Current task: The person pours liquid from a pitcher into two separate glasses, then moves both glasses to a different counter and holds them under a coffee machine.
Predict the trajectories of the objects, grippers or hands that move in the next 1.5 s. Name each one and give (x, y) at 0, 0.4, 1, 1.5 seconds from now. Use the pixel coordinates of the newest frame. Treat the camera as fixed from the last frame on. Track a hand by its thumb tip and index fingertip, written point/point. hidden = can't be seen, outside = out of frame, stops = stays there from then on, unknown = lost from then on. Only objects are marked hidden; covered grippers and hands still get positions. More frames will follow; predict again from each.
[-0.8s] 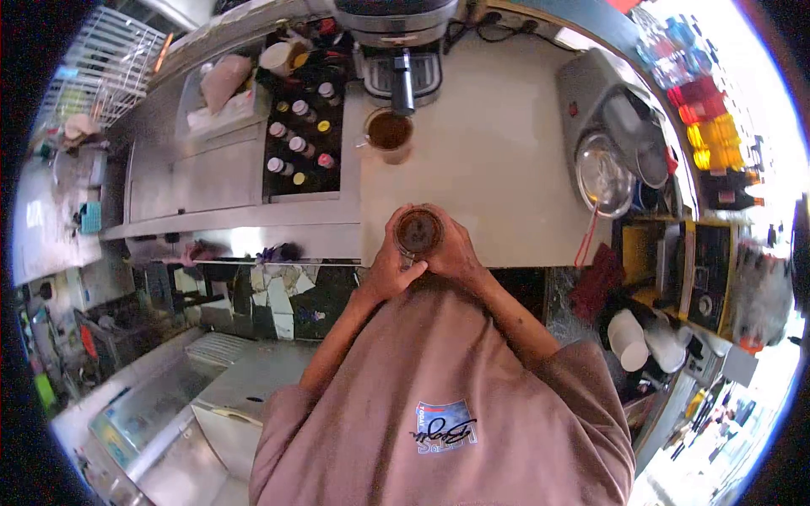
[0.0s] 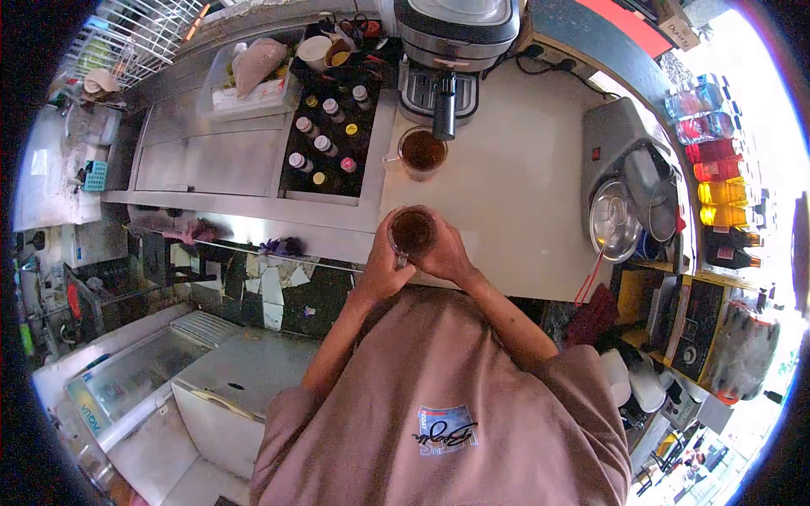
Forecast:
left hand: (410, 260)/(397, 210) (408, 260)/(399, 210) (404, 258)/(396, 219) (395, 241)/(405, 203)

